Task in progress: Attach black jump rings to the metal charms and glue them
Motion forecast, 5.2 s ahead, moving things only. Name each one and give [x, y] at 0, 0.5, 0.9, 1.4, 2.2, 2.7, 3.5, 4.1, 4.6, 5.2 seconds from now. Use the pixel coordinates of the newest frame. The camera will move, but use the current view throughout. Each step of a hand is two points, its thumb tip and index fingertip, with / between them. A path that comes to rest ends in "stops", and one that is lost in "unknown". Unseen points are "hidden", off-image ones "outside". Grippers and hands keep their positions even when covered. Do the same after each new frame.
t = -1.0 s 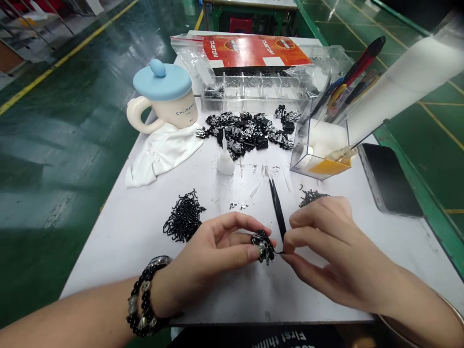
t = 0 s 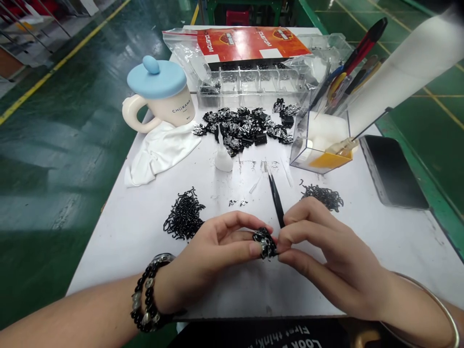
black and silver metal charm: [265, 244] [265, 247] [264, 246] [260, 237] [263, 237] [265, 256] [263, 260] [256, 242] [258, 249] [257, 247]
small black jump ring: [276, 254] [276, 254] [276, 254] [275, 244] hidden hidden hidden hidden hidden hidden
left hand: [267, 249]/[268, 229] [268, 251]/[268, 235] [269, 252]/[267, 234] [260, 241]/[262, 226] [257, 239]/[259, 219] [247, 270]/[273, 242] [248, 262]/[273, 255] [261, 252]/[262, 247] [259, 256]/[267, 252] [255, 259]/[265, 252]
right hand: [286, 251]/[282, 253] [280, 250]/[280, 258] [281, 250]/[278, 254] [282, 240]/[274, 239] [278, 238]/[276, 230] [281, 249]/[280, 247] [278, 249]/[275, 248] [267, 243]/[266, 247] [264, 245]/[273, 253] [259, 241]/[270, 251]

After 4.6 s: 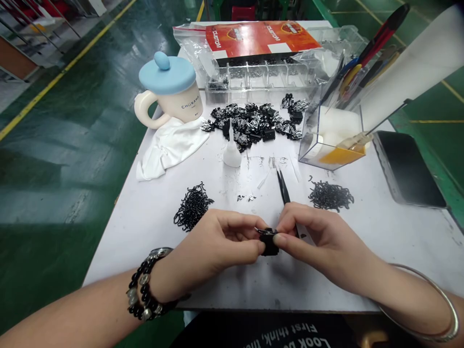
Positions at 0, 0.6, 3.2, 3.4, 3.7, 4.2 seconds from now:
black and silver metal charm: [268, 242] [267, 240] [278, 274] [308, 328] outside [277, 274]
left hand: [270, 248]/[277, 244] [265, 250]/[276, 244] [281, 275]/[275, 258] [306, 328]/[319, 322] outside [267, 285]/[287, 270]
right hand: [274, 238]/[283, 246] [269, 234]/[280, 244] [359, 331]/[350, 309] [347, 301]/[337, 294] [312, 265]/[304, 254] [299, 255]/[301, 252]

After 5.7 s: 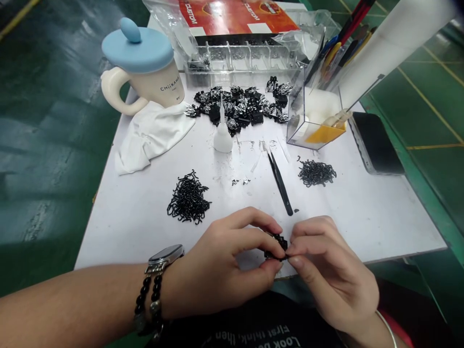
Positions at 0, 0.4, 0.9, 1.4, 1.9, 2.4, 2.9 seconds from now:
black and silver metal charm: [276, 246] [275, 245] [280, 252] [280, 254] [281, 258] [289, 261] [289, 265]
small black jump ring: [286, 257] [298, 262] [298, 257] [291, 259] [291, 261] [309, 267] [302, 278]
left hand: [275, 260]/[284, 260] [275, 258]/[288, 241] [279, 260]/[294, 249] [282, 268]/[276, 219] [287, 278]/[275, 221] [288, 272]/[274, 220] [286, 278]/[279, 219]
right hand: [297, 256]/[290, 255] [316, 261]/[314, 266] [308, 254]/[306, 259] [296, 258]/[297, 264] [298, 264]/[299, 260] [315, 258]/[322, 267] [305, 271]/[314, 282]

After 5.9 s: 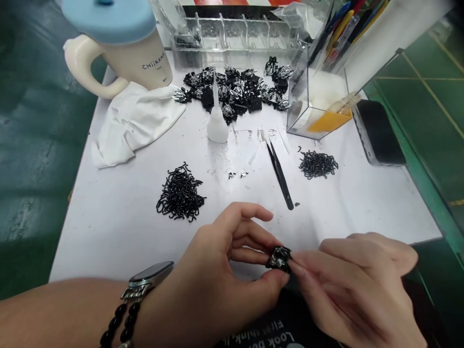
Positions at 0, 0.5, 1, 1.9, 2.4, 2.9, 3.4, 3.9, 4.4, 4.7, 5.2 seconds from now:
black and silver metal charm: [280, 259] [277, 258] [275, 258] [288, 269] [290, 269] [292, 270] [289, 259] [281, 250] [294, 264] [292, 264] [288, 255]
left hand: [286, 274]/[274, 221] [282, 272]/[267, 226] [270, 270]/[271, 235] [270, 290]/[270, 259] [269, 290]/[281, 266] [272, 290]/[287, 274] [282, 274]/[273, 251] [288, 264]/[272, 238] [305, 299]/[299, 249] [304, 302]/[295, 247] [298, 288]/[288, 241]
right hand: [297, 254]/[300, 260] [294, 258]/[303, 263] [297, 260]/[298, 261] [301, 262]/[308, 258] [305, 266]/[307, 261] [298, 274]/[285, 248] [298, 266]/[288, 248] [291, 251]/[292, 254] [318, 195]/[316, 196] [310, 181]/[312, 181] [328, 191]/[328, 192]

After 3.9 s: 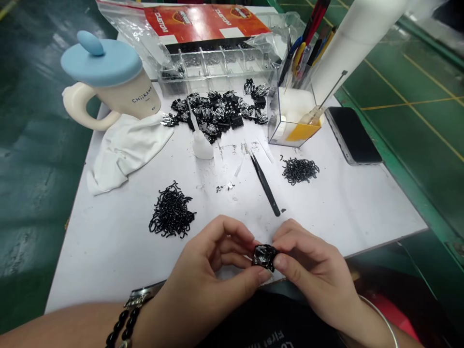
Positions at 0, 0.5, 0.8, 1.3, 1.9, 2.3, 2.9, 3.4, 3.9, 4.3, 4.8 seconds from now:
black and silver metal charm: [264, 257] [270, 270] [269, 270] [265, 262] [261, 254] [259, 251] [261, 251] [263, 257] stops
small black jump ring: hidden hidden hidden [304, 190] [309, 220] [321, 220] [305, 246] [288, 272] [281, 272] [277, 266] [276, 268]
left hand: [269, 271]/[254, 246] [278, 302]/[275, 255] [277, 305]/[273, 254] [272, 293]/[266, 248] [267, 276]/[263, 239] [265, 275]/[260, 239] [269, 278]/[260, 239] [269, 288]/[261, 241] [272, 283]/[261, 241] [272, 278]/[263, 242] [270, 264]/[268, 245]
right hand: [274, 258]/[275, 260] [298, 201]/[297, 202] [295, 187]/[296, 187] [307, 196]/[307, 197] [313, 223]/[309, 214] [321, 224]/[321, 215] [316, 237]/[323, 233] [290, 283]/[300, 269] [277, 283]/[286, 268] [279, 267]/[277, 263] [284, 259]/[280, 263]

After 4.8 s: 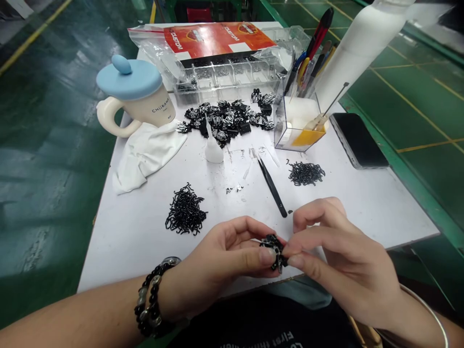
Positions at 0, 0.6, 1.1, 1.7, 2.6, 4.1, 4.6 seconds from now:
small black jump ring: [284, 261] [280, 252] [281, 252] [283, 254] hidden hidden hidden
left hand: [279, 256]/[276, 240] [274, 241]/[270, 235] stops
right hand: [292, 254]/[288, 256] [286, 246]/[285, 248] [284, 250]/[280, 248] [287, 250]/[280, 248] [286, 246]/[286, 229] unknown

